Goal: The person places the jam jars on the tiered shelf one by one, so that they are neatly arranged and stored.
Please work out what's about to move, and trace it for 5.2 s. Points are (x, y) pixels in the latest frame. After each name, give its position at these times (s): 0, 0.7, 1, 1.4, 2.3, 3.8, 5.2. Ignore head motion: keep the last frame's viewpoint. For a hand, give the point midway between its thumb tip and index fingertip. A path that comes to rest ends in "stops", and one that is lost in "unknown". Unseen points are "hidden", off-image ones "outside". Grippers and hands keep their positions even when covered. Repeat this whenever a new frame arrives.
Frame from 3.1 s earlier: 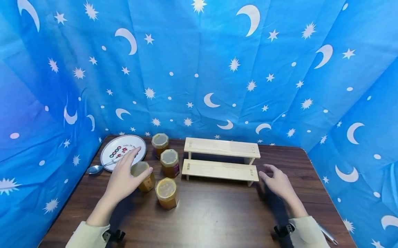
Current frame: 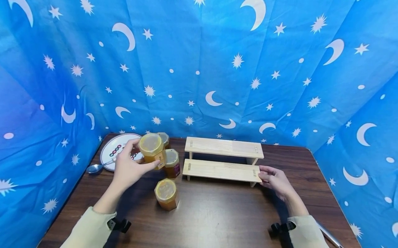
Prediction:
yellow jam jar: (153, 151) (187, 130) (204, 127) (224, 129) (248, 136) stops
left hand: (155, 150) (190, 129) (206, 125) (227, 128) (251, 134) (226, 125) (167, 175)

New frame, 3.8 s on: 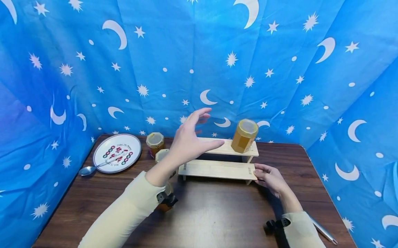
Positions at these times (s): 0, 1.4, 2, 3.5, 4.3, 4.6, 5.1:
jam jar with orange label: (165, 198) (165, 198) (161, 193) (162, 193) (161, 196) (163, 189) (174, 170)
left hand: (221, 124) (162, 175) (163, 188) (167, 194) (167, 196) (169, 189) (180, 170)

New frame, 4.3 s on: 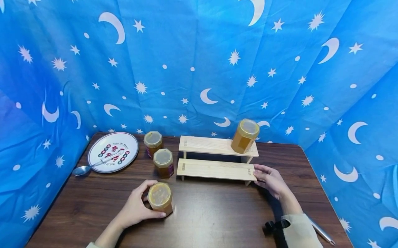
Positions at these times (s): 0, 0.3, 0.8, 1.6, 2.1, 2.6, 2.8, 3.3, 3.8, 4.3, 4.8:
jam jar with orange label: (161, 199) (163, 193) (175, 173) (196, 138) (200, 134) stops
left hand: (166, 197) (168, 191) (180, 172) (200, 137) (204, 132) (204, 132) (204, 131) (204, 133) (194, 136) (175, 145) (162, 156)

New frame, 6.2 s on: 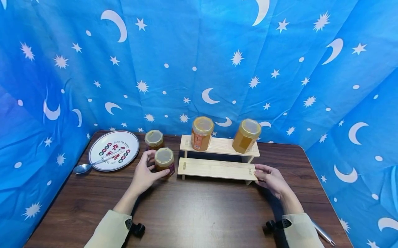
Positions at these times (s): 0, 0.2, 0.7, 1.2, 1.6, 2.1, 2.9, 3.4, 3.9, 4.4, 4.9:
dark jam jar with purple label: (165, 162) (165, 162) (164, 163) (160, 162) (173, 164) (201, 164) (235, 164) (242, 165) stops
left hand: (166, 160) (166, 160) (166, 160) (162, 158) (174, 161) (203, 160) (240, 160) (246, 161) (247, 162) (237, 164) (205, 157)

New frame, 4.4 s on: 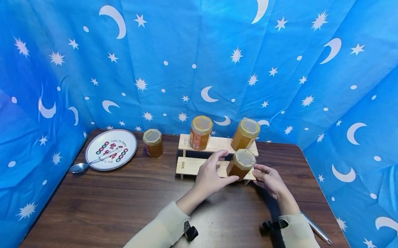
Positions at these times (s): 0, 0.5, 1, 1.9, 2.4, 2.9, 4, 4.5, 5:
dark jam jar with purple label: (153, 143) (153, 143) (153, 143) (153, 142) (153, 143) (154, 147) (177, 154) (192, 158) (197, 159)
left hand: (236, 163) (204, 156) (168, 139) (155, 137) (156, 138) (157, 141) (181, 148) (196, 152) (201, 153)

